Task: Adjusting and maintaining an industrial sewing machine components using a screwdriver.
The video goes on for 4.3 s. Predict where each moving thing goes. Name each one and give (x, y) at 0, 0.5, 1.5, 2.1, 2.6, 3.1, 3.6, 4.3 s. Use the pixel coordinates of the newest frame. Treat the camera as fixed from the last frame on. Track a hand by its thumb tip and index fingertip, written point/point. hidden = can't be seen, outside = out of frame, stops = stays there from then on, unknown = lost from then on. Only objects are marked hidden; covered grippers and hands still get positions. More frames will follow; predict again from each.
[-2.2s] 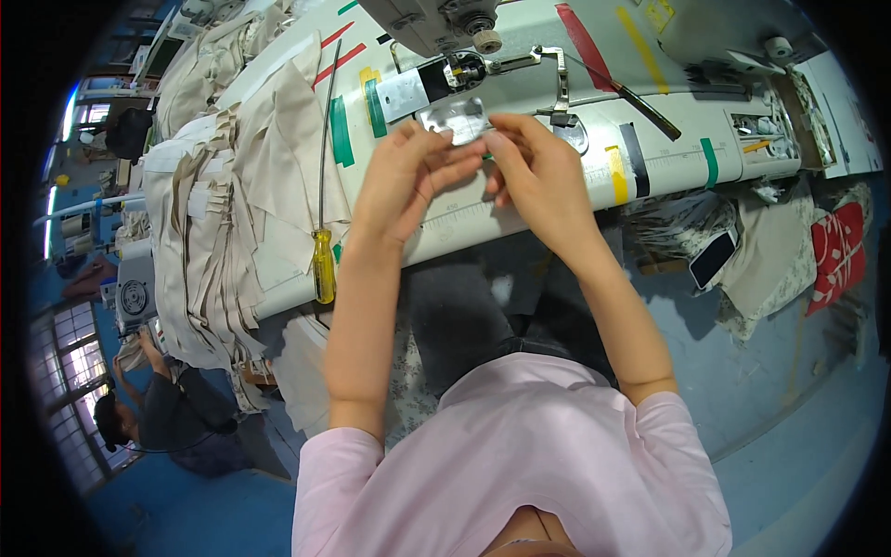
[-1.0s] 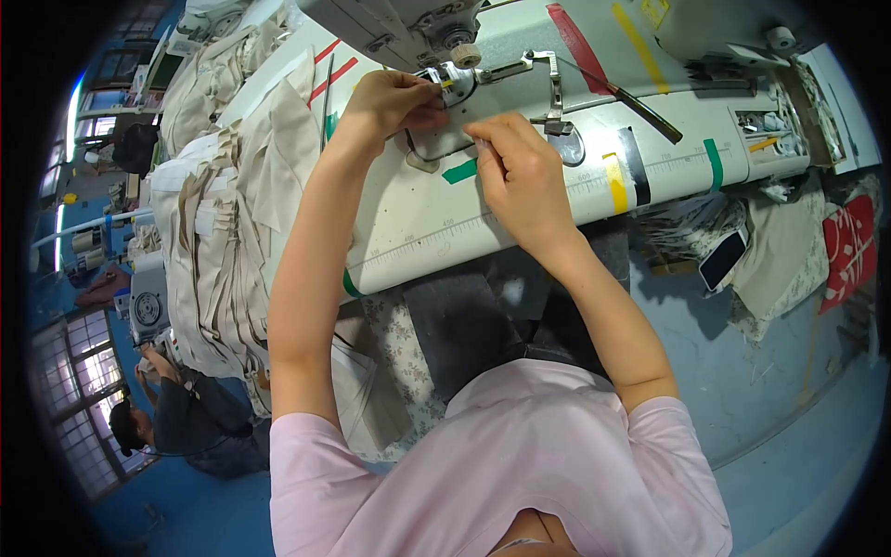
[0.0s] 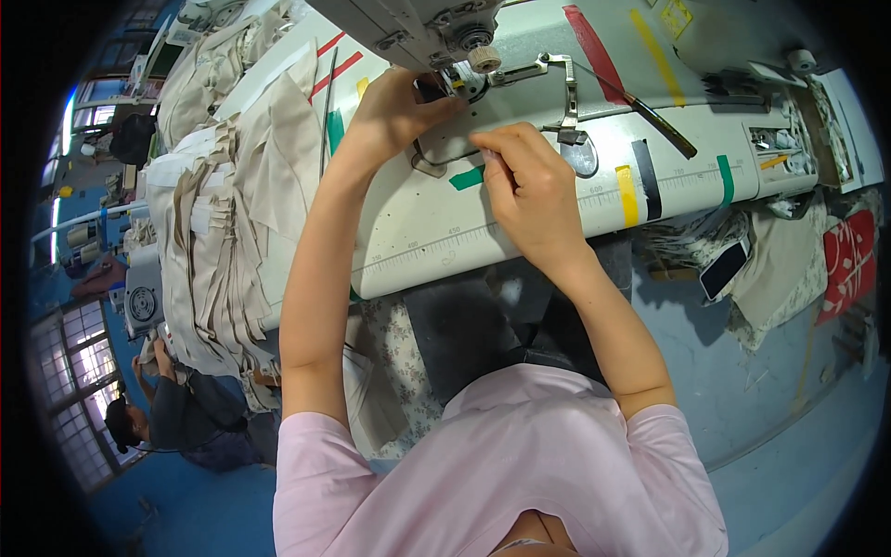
silver half-round needle plate: (466, 85) (465, 86) (465, 85) (460, 84) (455, 86) (451, 88) (443, 93) (443, 93)
long screwdriver with yellow handle: (324, 146) (324, 146) (324, 146) (324, 146) (324, 146) (324, 146) (324, 146) (265, 282)
left hand: (462, 108)/(439, 94) (459, 108)/(443, 97) (460, 105)/(440, 89) (459, 102)/(444, 78) (465, 100)/(437, 94) (453, 99)/(443, 84) (305, 210)/(318, 181) (282, 148)/(272, 129)
right hand: (491, 157)/(480, 143) (489, 161)/(478, 145) (489, 158)/(478, 142) (490, 161)/(479, 146) (502, 158)/(486, 139) (502, 175)/(482, 145) (464, 156)/(476, 122) (260, 254)/(183, 244)

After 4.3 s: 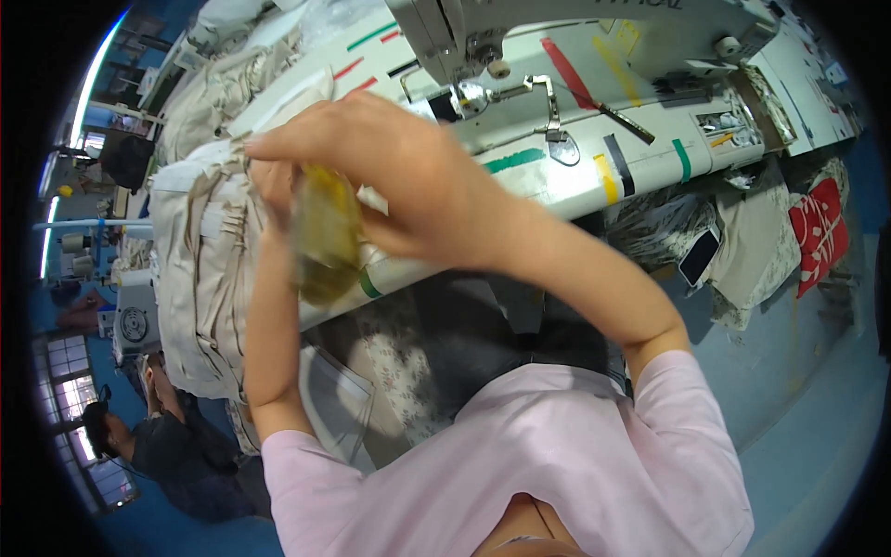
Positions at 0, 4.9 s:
left hand: (330, 133)/(327, 113) (455, 105)/(446, 98)

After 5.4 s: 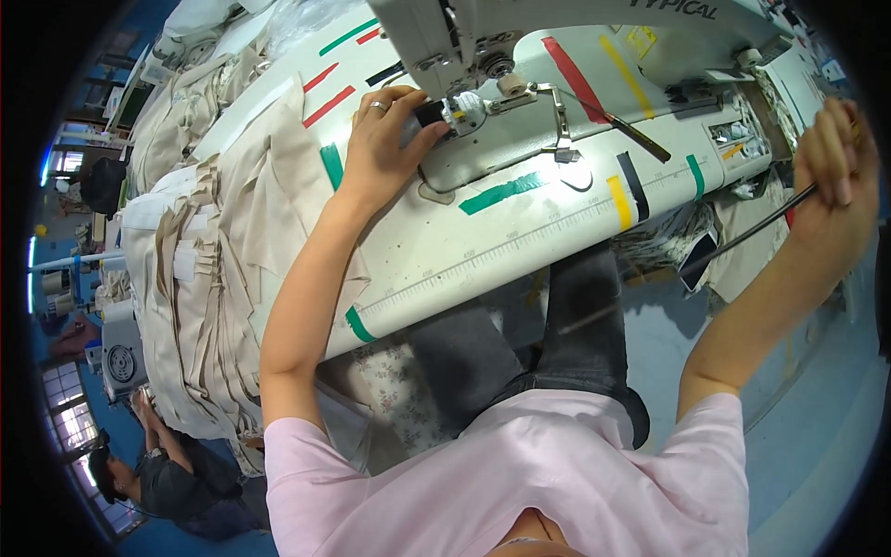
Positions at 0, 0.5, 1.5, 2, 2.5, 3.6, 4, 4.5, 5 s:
long screwdriver with yellow handle: (787, 206) (662, 232) (740, 291) (711, 246) (678, 204) (701, 104) (684, 135) (660, 98) (633, 98)
left hand: (440, 126)/(430, 101) (457, 135)/(439, 99) (445, 135)/(441, 108) (444, 131)/(430, 108) (453, 133)/(445, 115) (449, 137)/(440, 109) (446, 135)/(438, 113) stops

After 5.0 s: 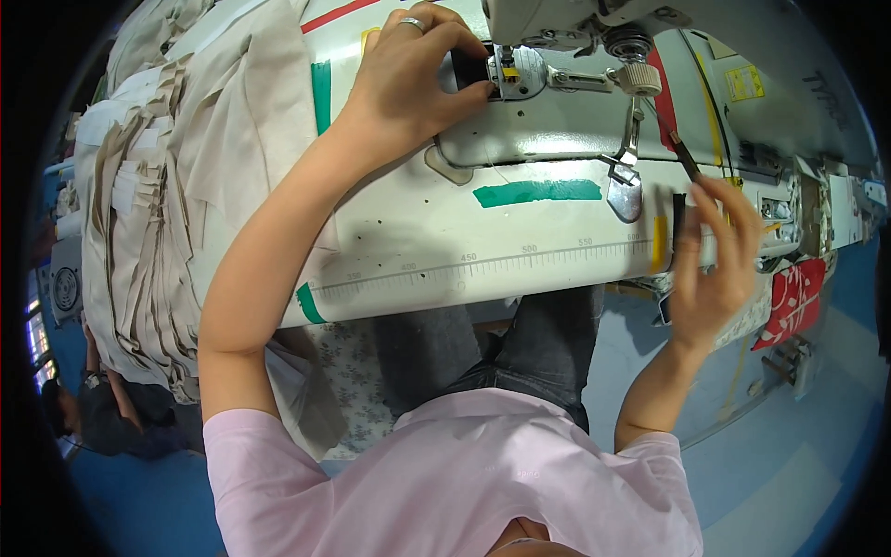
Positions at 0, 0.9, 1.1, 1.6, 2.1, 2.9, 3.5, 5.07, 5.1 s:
left hand: (475, 82)/(472, 50) (474, 292)/(487, 287) (473, 279)/(485, 274) (477, 261)/(484, 253) (477, 253)/(481, 242) (464, 251)/(462, 234) (425, 66)/(449, 52) (481, 79)/(483, 51) (477, 76)/(477, 50)
right hand: (695, 214)/(693, 184) (522, 123)/(541, 77) (520, 117)/(542, 68) (514, 108)/(540, 64) (517, 104)/(530, 60) (506, 101)/(532, 59) (491, 90)/(524, 51) (496, 87)/(532, 56) (492, 90)/(529, 48)

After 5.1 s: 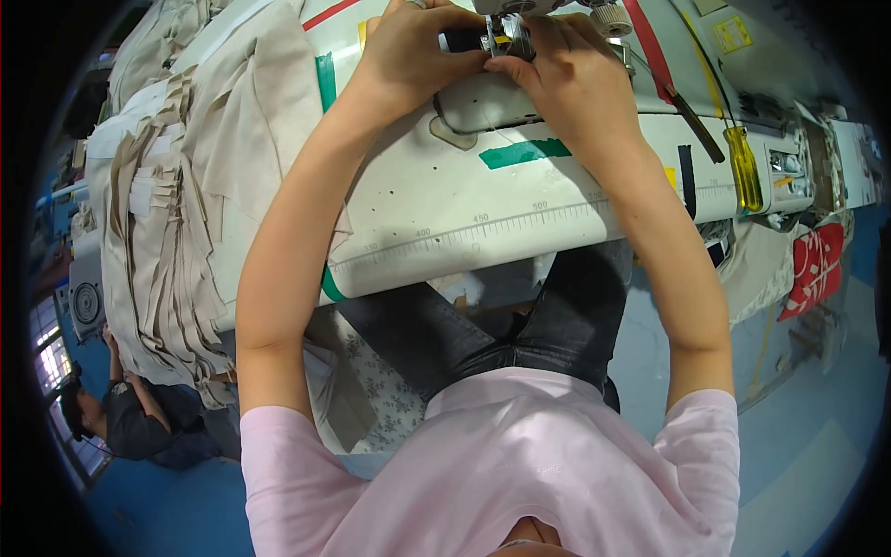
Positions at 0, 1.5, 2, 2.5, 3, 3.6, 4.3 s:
long screwdriver with yellow handle: (724, 97) (722, 96) (798, 265) (782, 152) hidden hidden outside
left hand: (475, 53)/(472, 29) (465, 25)/(452, 23) (494, 65)/(455, 61) (480, 38)/(474, 27) (465, 21)/(460, 18) (472, 26)/(468, 26) (468, 24)/(471, 19)
right hand: (490, 64)/(520, 21) (740, 154)/(750, 134) (806, 445)/(822, 414) unknown

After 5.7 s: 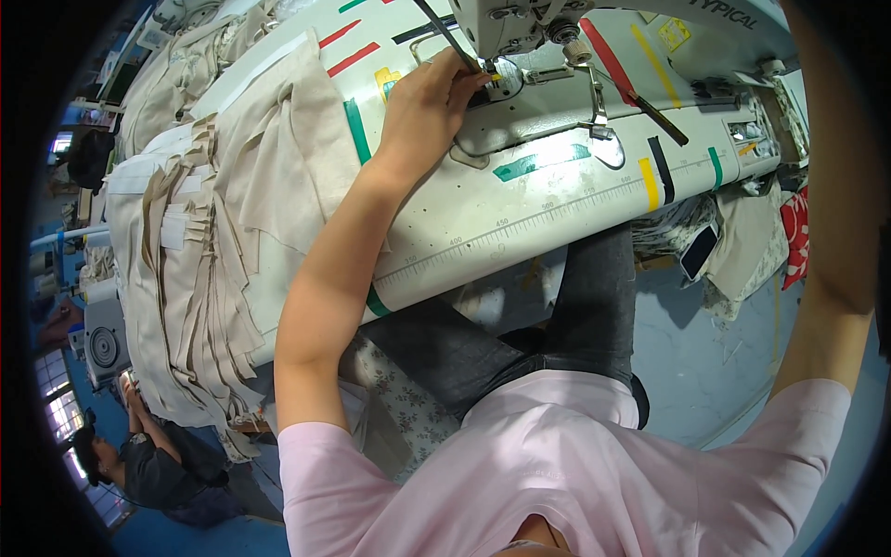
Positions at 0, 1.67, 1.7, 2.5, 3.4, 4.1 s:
silver half-round needle plate: (504, 81) (504, 81) (504, 81) (504, 81) (498, 101) (465, 105)
long screwdriver with yellow handle: (429, 14) outside outside (490, 1) (751, 262) (769, 232)
left hand: (482, 79)/(471, 74) (479, 78)/(482, 72) (479, 78)/(482, 72) (482, 88)/(470, 80) (485, 109)/(463, 92) (451, 105)/(447, 87)

